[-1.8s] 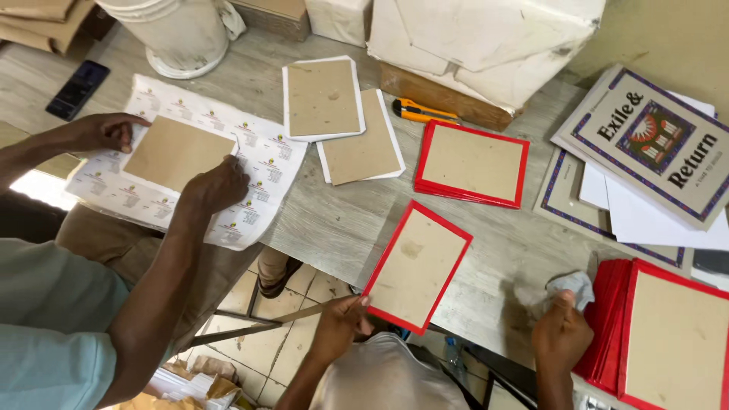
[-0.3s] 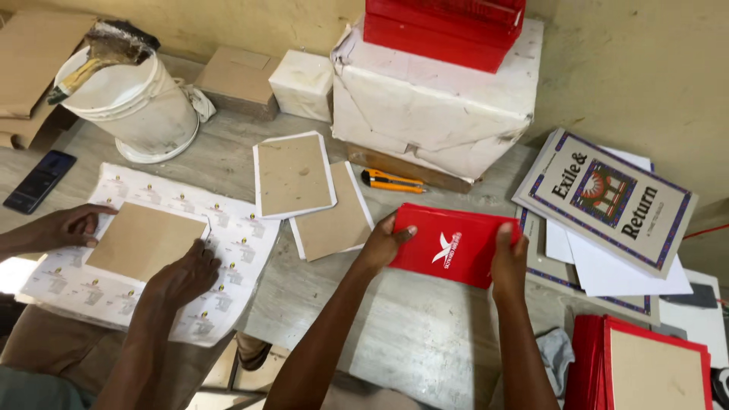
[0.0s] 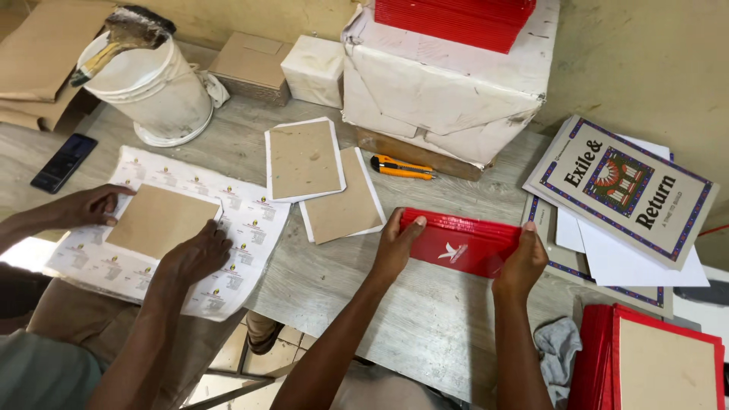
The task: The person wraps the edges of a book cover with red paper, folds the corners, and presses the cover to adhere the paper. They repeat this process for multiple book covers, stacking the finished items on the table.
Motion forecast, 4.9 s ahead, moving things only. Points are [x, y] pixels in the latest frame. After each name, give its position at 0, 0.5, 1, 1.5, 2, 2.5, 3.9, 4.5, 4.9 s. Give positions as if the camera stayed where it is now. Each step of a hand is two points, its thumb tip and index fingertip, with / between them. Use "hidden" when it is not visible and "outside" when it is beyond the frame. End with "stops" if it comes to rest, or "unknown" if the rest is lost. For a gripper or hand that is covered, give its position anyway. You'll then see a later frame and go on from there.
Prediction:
small stack of red book covers: [461, 244] [460, 251] [462, 246] [466, 216] [454, 211] stops
cardboard cover with red wrapping paper: [344, 202] [344, 202] [344, 202] [344, 202] [346, 199] [383, 268] [425, 340] [422, 319] [423, 319]
left hand: [429, 223]/[429, 217] [391, 218]/[425, 224] [430, 240]/[422, 229] [429, 207]/[412, 194] [326, 222]/[319, 229] [360, 307]/[362, 301] [392, 297]/[390, 291] [397, 297]/[395, 271] [438, 300]/[444, 282]
right hand: [531, 229]/[510, 236] [545, 238]/[508, 242] [551, 234]/[518, 243] [492, 204]/[504, 208] [487, 201]/[505, 199] [468, 299]/[448, 271] [465, 325]/[474, 315] [449, 310]/[453, 289] [451, 306]/[454, 285]

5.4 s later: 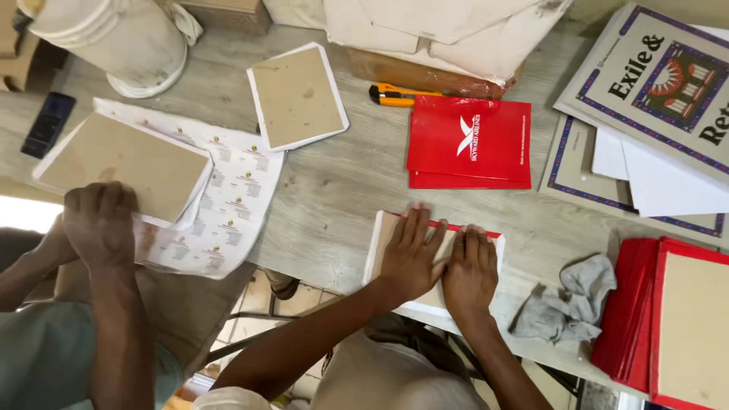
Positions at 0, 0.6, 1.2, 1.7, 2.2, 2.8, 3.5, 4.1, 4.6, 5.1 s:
cardboard cover with red wrapping paper: [434, 264] [438, 264] [439, 266] [436, 269] [435, 271] [437, 324] [430, 299] [441, 257] stops
left hand: [449, 263]/[445, 222] [451, 262]/[424, 226] [454, 270]/[413, 219] [450, 269]/[420, 216] [450, 273]/[432, 234] [416, 332]/[455, 234] [389, 261]/[398, 247] [401, 226]/[397, 209] [454, 240]/[464, 217] [458, 248]/[466, 227]
right hand: [452, 255]/[463, 230] [453, 254]/[462, 229] [457, 259]/[475, 241] [452, 295]/[473, 266] [454, 350]/[446, 358] [448, 309]/[456, 312] [478, 284]/[475, 274] [490, 240]/[485, 224] [480, 247]/[479, 226] [471, 233]/[471, 225]

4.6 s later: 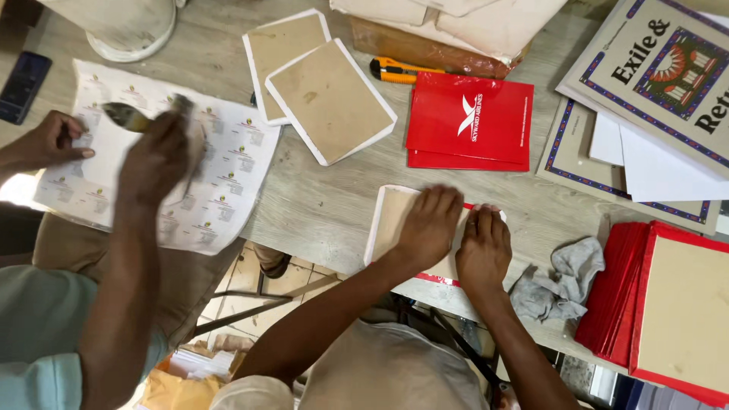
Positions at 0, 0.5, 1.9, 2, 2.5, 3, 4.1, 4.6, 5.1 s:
cardboard cover with red wrapping paper: [433, 237] [438, 237] [441, 238] [441, 235] [440, 239] [440, 237] [440, 242] [436, 242] [462, 236]
left hand: [450, 221]/[461, 199] [453, 229]/[462, 208] [444, 226]/[444, 205] [445, 225]/[439, 209] [456, 245]/[419, 200] [447, 244]/[409, 200] [452, 251]/[420, 195] [448, 250]/[445, 194] [446, 212]/[442, 216]
right hand: [475, 229]/[475, 208] [468, 214]/[467, 206] [446, 229]/[451, 209] [447, 230]/[450, 214] [460, 229]/[470, 210] [448, 232]/[451, 202] [465, 247]/[477, 213] [446, 317]/[429, 308] [500, 290]/[498, 280]

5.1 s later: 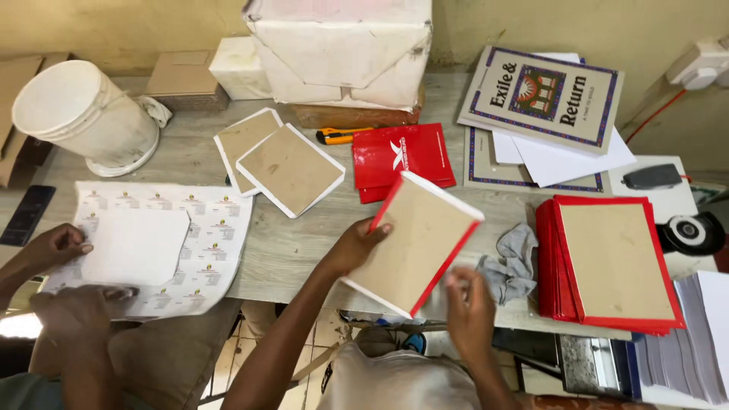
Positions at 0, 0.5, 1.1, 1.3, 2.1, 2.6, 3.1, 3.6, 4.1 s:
cardboard cover with red wrapping paper: [412, 244] [399, 265] [406, 302] [413, 306] [423, 291] [411, 287] [403, 249] [360, 272] [353, 274]
left hand: [392, 224]/[395, 233] [352, 224]/[342, 186] [385, 233]/[385, 233] [394, 231]/[393, 226] [394, 234]/[389, 243] [394, 235]/[386, 241] [349, 238]/[368, 226] [356, 235]/[360, 253] [341, 225]/[338, 253]
right hand: [452, 278]/[452, 273] [420, 221]/[409, 229] [402, 246]/[396, 252] [412, 243]/[405, 248] [410, 252]/[406, 258] [409, 251]/[408, 259] [455, 223]/[448, 225] [361, 233]/[357, 233] [348, 222]/[349, 224]

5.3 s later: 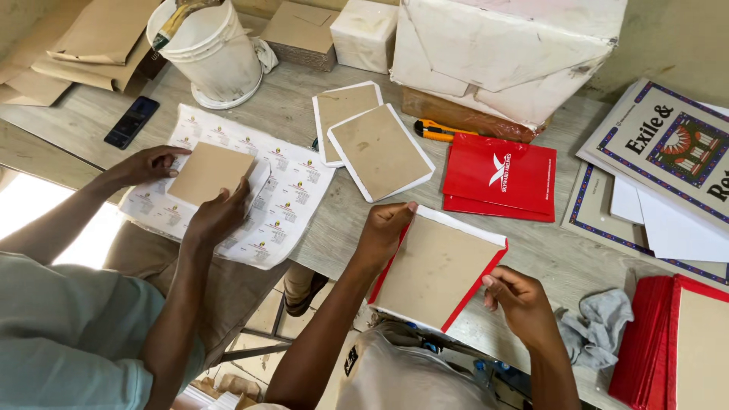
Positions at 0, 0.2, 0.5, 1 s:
cardboard cover with red wrapping paper: [436, 269] [435, 271] [436, 279] [450, 286]
left hand: [415, 202]/[390, 226] [410, 205]/[404, 232] [414, 211]/[418, 229] [424, 226]/[434, 226]
right hand: [486, 278]/[484, 297] [512, 260]/[495, 247] [501, 257]/[492, 248] [496, 243]/[492, 237]

